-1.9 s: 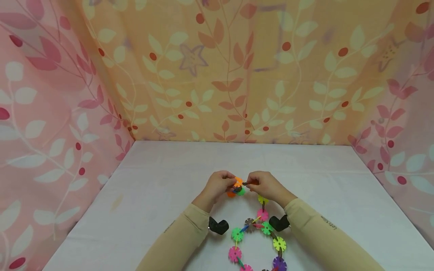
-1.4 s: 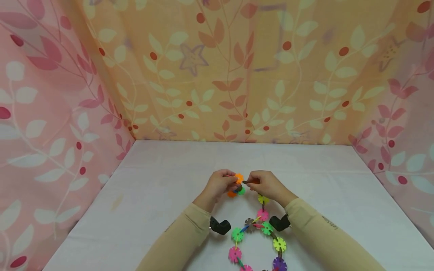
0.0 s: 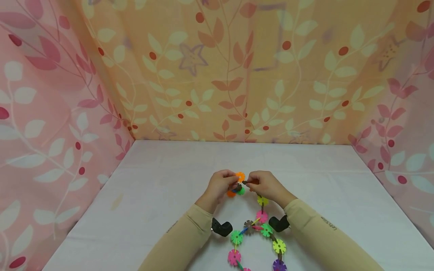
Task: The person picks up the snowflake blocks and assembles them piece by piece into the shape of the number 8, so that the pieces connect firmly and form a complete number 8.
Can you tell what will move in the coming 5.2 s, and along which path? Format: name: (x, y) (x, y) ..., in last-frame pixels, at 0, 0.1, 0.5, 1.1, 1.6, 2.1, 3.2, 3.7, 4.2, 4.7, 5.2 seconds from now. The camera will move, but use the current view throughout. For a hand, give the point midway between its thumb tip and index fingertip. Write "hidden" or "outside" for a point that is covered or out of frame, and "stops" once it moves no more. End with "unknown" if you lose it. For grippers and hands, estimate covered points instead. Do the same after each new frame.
orange snowflake block: (240, 178) (240, 178) (239, 179) (244, 180) (245, 183) (246, 184) (246, 182) (245, 181) (244, 183) (252, 181) (262, 178)
orange snowflake block: (231, 194) (231, 194) (231, 194) (231, 194) (231, 194) (233, 195) (239, 183) (239, 183) (239, 183) (246, 182) (256, 178)
left hand: (238, 178) (238, 180) (238, 183) (229, 183) (230, 195) (231, 196) (238, 186) (239, 185) (238, 185) (218, 182) (222, 187)
right hand: (246, 187) (246, 187) (247, 187) (249, 185) (244, 185) (245, 187) (245, 184) (244, 184) (243, 185) (249, 185) (257, 183)

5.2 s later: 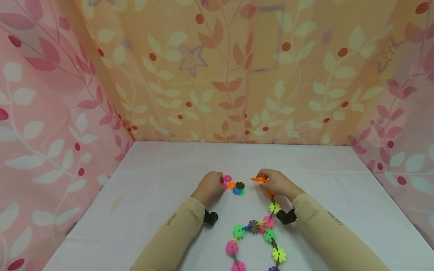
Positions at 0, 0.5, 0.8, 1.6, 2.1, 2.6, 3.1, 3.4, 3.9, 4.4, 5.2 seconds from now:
pink snowflake block: (224, 185) (235, 179) (242, 175) (244, 174) (244, 175) (243, 176) (246, 178) (249, 179) (250, 179) (249, 178) (249, 176)
orange snowflake block: (231, 185) (231, 185) (231, 185) (231, 185) (231, 185) (231, 185) (231, 185) (232, 184) (233, 182) (241, 178) (243, 179)
left hand: (222, 188) (231, 182) (240, 177) (242, 173) (241, 174) (242, 176) (232, 181) (232, 187) (231, 185) (241, 182) (242, 184)
right hand: (257, 184) (258, 179) (255, 177) (252, 178) stops

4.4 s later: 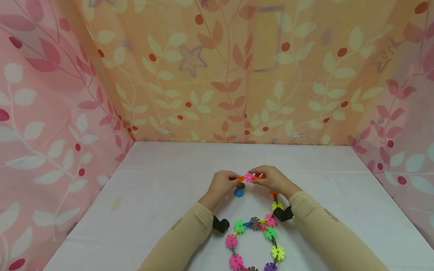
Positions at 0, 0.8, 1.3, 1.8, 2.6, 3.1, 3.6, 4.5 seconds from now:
multicolored snowflake block assembly: (264, 225) (264, 225) (264, 226) (264, 227) (255, 229) stops
pink snowflake block: (249, 178) (248, 176) (250, 177) (259, 176) (266, 193) (269, 195) (267, 195) hidden
orange snowflake block: (241, 178) (242, 179) (243, 181) (252, 179) (260, 193) (263, 196) (262, 197) (261, 189)
brown snowflake block: (241, 185) (241, 185) (241, 185) (241, 185) (241, 185) (240, 185) (237, 189) (253, 190)
left hand: (241, 182) (242, 184) (243, 185) (238, 230) (236, 202) (239, 187) (235, 189) (251, 190)
right hand: (250, 179) (249, 177) (250, 179) (259, 180) (265, 196) (268, 199) (263, 199) (262, 193)

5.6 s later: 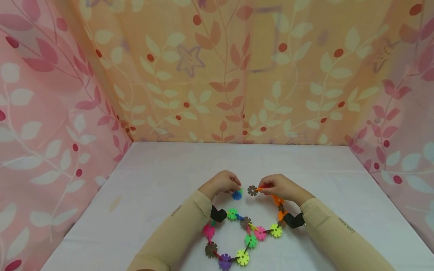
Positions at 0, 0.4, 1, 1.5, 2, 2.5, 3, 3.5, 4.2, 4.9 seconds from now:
multicolored snowflake block assembly: (254, 229) (253, 229) (253, 229) (253, 229) (253, 229) (252, 231) (249, 233) (248, 233) (232, 228) (232, 227)
orange snowflake block: (279, 200) (279, 201) (278, 201) (278, 202) (280, 202) (280, 203) (279, 206) (280, 209) (275, 224) (273, 225)
blue snowflake block: (237, 196) (238, 196) (241, 190) (247, 188) (250, 187) (251, 187) (251, 186) (253, 189) (251, 198) (250, 198)
left hand: (241, 190) (237, 196) (239, 192) (244, 193) (248, 193) (250, 191) (248, 189) (242, 204) (225, 207) (237, 193)
right hand: (259, 193) (260, 193) (260, 192) (257, 187) (255, 187) (254, 188) (254, 190) (256, 190) (256, 202) (253, 201)

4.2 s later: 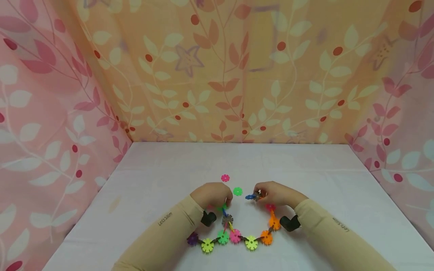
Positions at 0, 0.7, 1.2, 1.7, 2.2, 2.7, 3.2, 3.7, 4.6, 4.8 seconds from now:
blue snowflake block: (250, 197) (250, 197) (250, 196) (250, 195) (248, 193) (249, 191) (251, 189) stops
green snowflake block: (237, 191) (239, 191) (233, 193) (233, 192) (241, 192) (242, 193) (244, 189) stops
pink snowflake block: (225, 178) hidden hidden hidden hidden hidden hidden (225, 178) (226, 182) (234, 184)
left hand: (224, 207) (236, 192) (231, 192) (232, 192) (239, 192) (241, 193) (231, 181) (222, 179) (226, 184) (231, 187)
right hand: (256, 201) (253, 201) (252, 200) (251, 199) (250, 196) (250, 196) (251, 193) (253, 194) (251, 193) (249, 190)

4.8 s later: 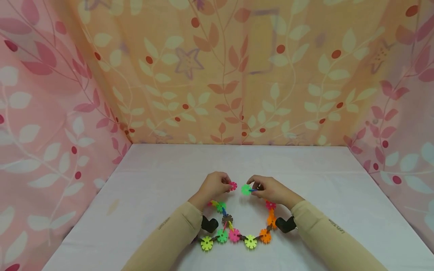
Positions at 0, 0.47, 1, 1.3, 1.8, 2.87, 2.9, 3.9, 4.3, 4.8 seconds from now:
multicolored snowflake block assembly: (231, 228) (232, 229) (232, 230) (232, 229) (233, 230) (233, 230) (233, 230) (235, 217) stops
orange snowflake block: (273, 223) (272, 223) (272, 222) (272, 222) (271, 223) (276, 236) (276, 237) (247, 256) (244, 258) (241, 262)
orange snowflake block: (273, 214) (272, 213) (273, 214) (274, 213) (272, 215) (275, 228) (276, 229) (254, 251) (252, 254) (248, 258)
pink snowflake block: (271, 205) (271, 204) (272, 205) (272, 205) (271, 206) (275, 219) (274, 221) (261, 246) (259, 249) (255, 253)
orange snowflake block: hidden hidden hidden hidden hidden hidden hidden (263, 236) (260, 239) (257, 242)
brown snowflake block: hidden hidden hidden hidden hidden hidden hidden (264, 227) (261, 230) (258, 234)
blue snowflake block: (253, 190) (254, 188) (254, 187) (255, 187) (252, 188) hidden hidden (259, 220) (256, 224) (254, 226)
green snowflake block: (246, 190) (247, 188) (247, 187) (248, 187) (246, 188) (252, 197) (252, 198) (251, 213) (250, 220) (248, 221)
pink snowflake block: (233, 186) (238, 191) (239, 189) (240, 189) (240, 189) (245, 200) (246, 200) (246, 210) (243, 214) (241, 214)
left hand: (230, 188) (236, 194) (237, 194) (238, 194) (238, 193) (226, 228) (226, 227) (233, 210) (233, 215) (234, 215)
right hand: (249, 192) (247, 190) (246, 189) (247, 189) (245, 190) (251, 200) (252, 200) (249, 214) (244, 218) (244, 219)

